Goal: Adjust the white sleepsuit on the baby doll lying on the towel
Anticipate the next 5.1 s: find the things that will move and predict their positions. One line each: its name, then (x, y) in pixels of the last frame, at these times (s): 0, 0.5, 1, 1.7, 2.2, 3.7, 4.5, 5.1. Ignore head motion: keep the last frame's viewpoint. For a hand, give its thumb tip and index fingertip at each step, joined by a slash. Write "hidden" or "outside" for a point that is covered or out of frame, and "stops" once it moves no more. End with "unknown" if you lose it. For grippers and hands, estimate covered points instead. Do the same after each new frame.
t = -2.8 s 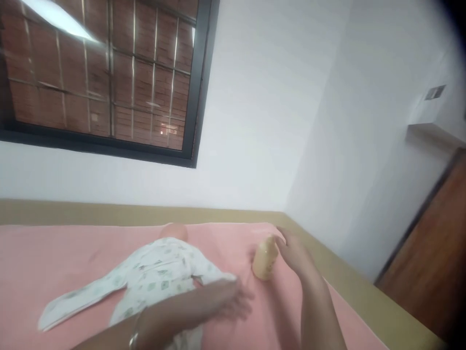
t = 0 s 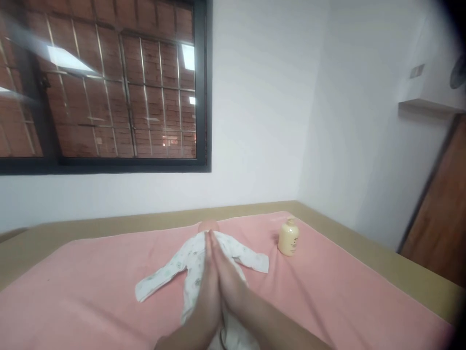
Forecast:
baby doll in white patterned sleepsuit: (204, 277) (218, 278) (217, 281) (218, 286) (220, 286) (219, 286) (220, 285) (217, 278)
left hand: (214, 265)/(218, 244) (231, 280)/(228, 253) (225, 286)/(233, 276) (225, 287)/(233, 280) (227, 288)/(233, 287) (227, 289)/(233, 284) (227, 290)/(233, 285) (220, 283)/(229, 284)
right hand: (219, 243)/(211, 226) (210, 234)/(201, 228) (205, 258)/(200, 243) (207, 256)/(203, 243) (206, 263)/(204, 247) (202, 260)/(196, 250) (202, 255)/(204, 240) (210, 250)/(205, 240)

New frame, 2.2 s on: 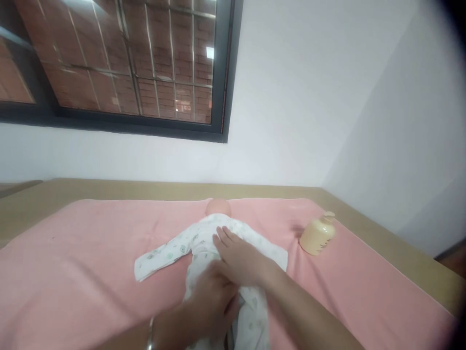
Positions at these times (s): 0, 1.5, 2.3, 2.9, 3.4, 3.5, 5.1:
left hand: (237, 296)/(245, 293) (237, 295)/(244, 288) (237, 296)/(245, 291) (229, 289)/(240, 290) (205, 209)/(207, 207) (204, 210)/(206, 210) (212, 228)/(211, 230)
right hand: (212, 258)/(211, 234) (207, 253)/(200, 237) (208, 246)/(210, 225) (218, 241)/(213, 226) (208, 241)/(201, 232) (210, 238)/(205, 229) (220, 218)/(224, 233)

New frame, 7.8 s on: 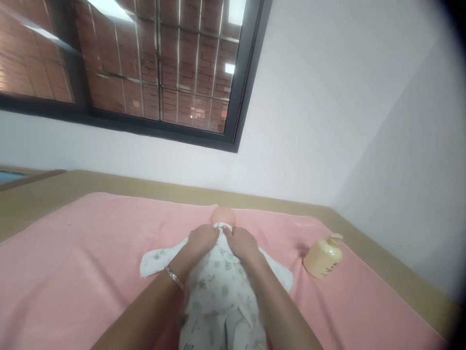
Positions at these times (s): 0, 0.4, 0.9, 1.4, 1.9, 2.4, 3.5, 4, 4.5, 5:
left hand: (216, 229)/(213, 238) (217, 230)/(215, 238) (216, 235)/(214, 239) (220, 228)/(218, 238) (220, 226)/(215, 236) (220, 224)/(216, 236) (220, 220)/(215, 230) (218, 237)/(217, 240) (221, 236)/(219, 239) (224, 235)/(221, 236)

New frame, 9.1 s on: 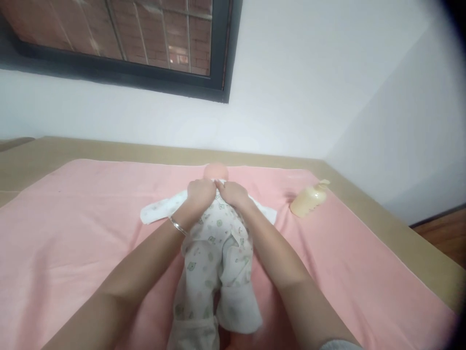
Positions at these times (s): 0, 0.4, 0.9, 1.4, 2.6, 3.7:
left hand: (214, 188)/(209, 192) (212, 183)/(207, 190) (214, 179)/(209, 189) (214, 178)/(209, 189) (220, 224)/(213, 220) unknown
right hand: (215, 179)/(222, 190) (214, 180)/(220, 191) (218, 179)/(224, 189) (222, 180)/(225, 191) (204, 197)/(198, 182) (206, 190)/(197, 182)

